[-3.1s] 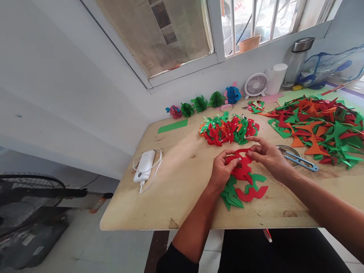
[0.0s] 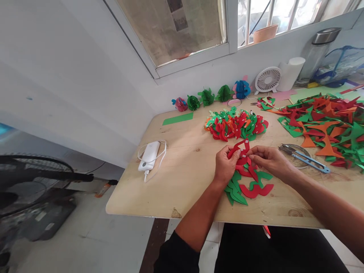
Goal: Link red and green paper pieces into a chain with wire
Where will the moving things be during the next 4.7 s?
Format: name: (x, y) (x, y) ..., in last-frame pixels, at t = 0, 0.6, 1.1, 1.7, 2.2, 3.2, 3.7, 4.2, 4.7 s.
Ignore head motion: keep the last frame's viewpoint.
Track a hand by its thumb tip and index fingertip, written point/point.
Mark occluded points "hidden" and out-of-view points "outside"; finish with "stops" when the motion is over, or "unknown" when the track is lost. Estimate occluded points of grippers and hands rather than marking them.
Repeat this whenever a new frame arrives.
red wavy paper piece: (240, 147) (242, 147) (243, 148) (243, 147) (242, 146) (242, 148) (243, 149) (243, 150) (246, 152)
left hand: (242, 150)/(240, 155) (244, 151)/(242, 154) (245, 152)/(243, 156) (245, 151)/(243, 155) (245, 151)/(242, 155) (248, 151)/(244, 155) (249, 152)/(246, 156) (250, 153)/(246, 156) (251, 155)/(248, 153)
right hand: (246, 158)/(246, 158) (246, 158)/(249, 160) (249, 158)/(250, 161) (249, 157)/(251, 154) (250, 153)/(252, 159) (251, 153)/(249, 152) (252, 154)/(250, 153) stops

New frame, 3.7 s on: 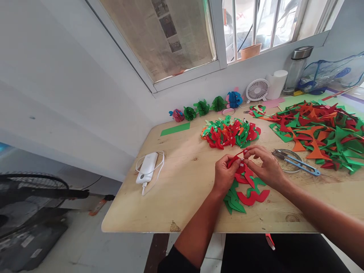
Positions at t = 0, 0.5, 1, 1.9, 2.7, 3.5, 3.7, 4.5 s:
red wavy paper piece: (237, 156) (237, 157) (241, 159) (242, 161) (242, 162) (246, 162) (247, 165) (232, 148)
left hand: (243, 159)/(240, 163) (243, 160)/(241, 163) (245, 161)/(242, 159) (239, 158)/(240, 156) (244, 161)/(243, 162) (250, 167)/(249, 170) (252, 168)/(250, 171) (232, 149)/(230, 149)
right hand: (245, 160)/(244, 160) (245, 161)/(244, 160) (247, 158)/(247, 160) (247, 156)/(247, 160) (248, 156)/(247, 159) (248, 155)/(248, 159) (248, 155)/(249, 160) (261, 144)/(259, 147)

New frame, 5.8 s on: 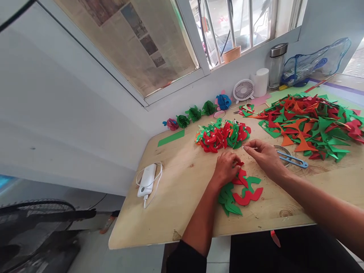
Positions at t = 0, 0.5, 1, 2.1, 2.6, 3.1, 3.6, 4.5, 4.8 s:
red wavy paper piece: (240, 165) (236, 158) (233, 151) (239, 162) (238, 163) (237, 164) (238, 163) (236, 165) (235, 166)
left hand: (240, 166)/(241, 165) (229, 153)/(223, 154) (228, 153)/(222, 153) (241, 159)/(239, 159) (242, 159)/(240, 160) (240, 157)/(239, 157) (241, 159)/(240, 157) (239, 160)/(239, 158) (238, 160)/(239, 157)
right hand: (244, 147)/(244, 149) (244, 146)/(245, 148) (243, 147)/(244, 149) (238, 152)/(241, 154) (238, 152)/(239, 154) (238, 153)/(239, 154) (240, 151)/(242, 153) (241, 152)/(240, 154) (240, 153)/(239, 155)

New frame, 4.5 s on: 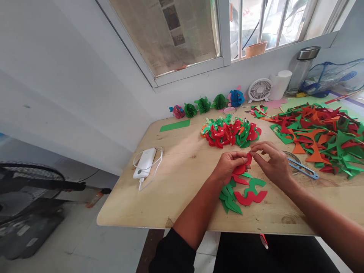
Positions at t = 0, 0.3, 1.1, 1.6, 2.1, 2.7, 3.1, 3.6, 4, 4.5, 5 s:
left hand: (251, 160)/(250, 158) (250, 159)/(249, 157) (248, 159)/(247, 157) (247, 158)/(248, 157) (246, 156)/(247, 158) (246, 156)/(244, 161) (246, 154)/(243, 161) (244, 151)/(243, 157) (248, 152)/(246, 158) (254, 159)/(249, 159) (252, 159)/(247, 159)
right hand: (253, 152)/(252, 154) (252, 153)/(250, 155) (251, 154)/(249, 156) (250, 156)/(247, 157) (248, 157)/(247, 157) (247, 160)/(247, 159) (247, 160)/(248, 159) (248, 157)/(248, 159) (247, 157)/(248, 159) (250, 154)/(250, 161) (258, 147)/(255, 151)

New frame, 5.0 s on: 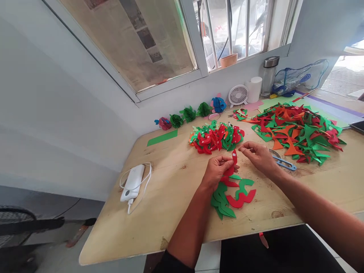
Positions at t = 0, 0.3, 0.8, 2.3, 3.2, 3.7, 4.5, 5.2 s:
right hand: (240, 148)/(240, 153) (257, 138)/(256, 142) (263, 152)/(264, 152) (263, 149)/(265, 153) (251, 148)/(253, 151) (230, 156)/(232, 158) (237, 154)/(237, 156) (235, 159)/(234, 161)

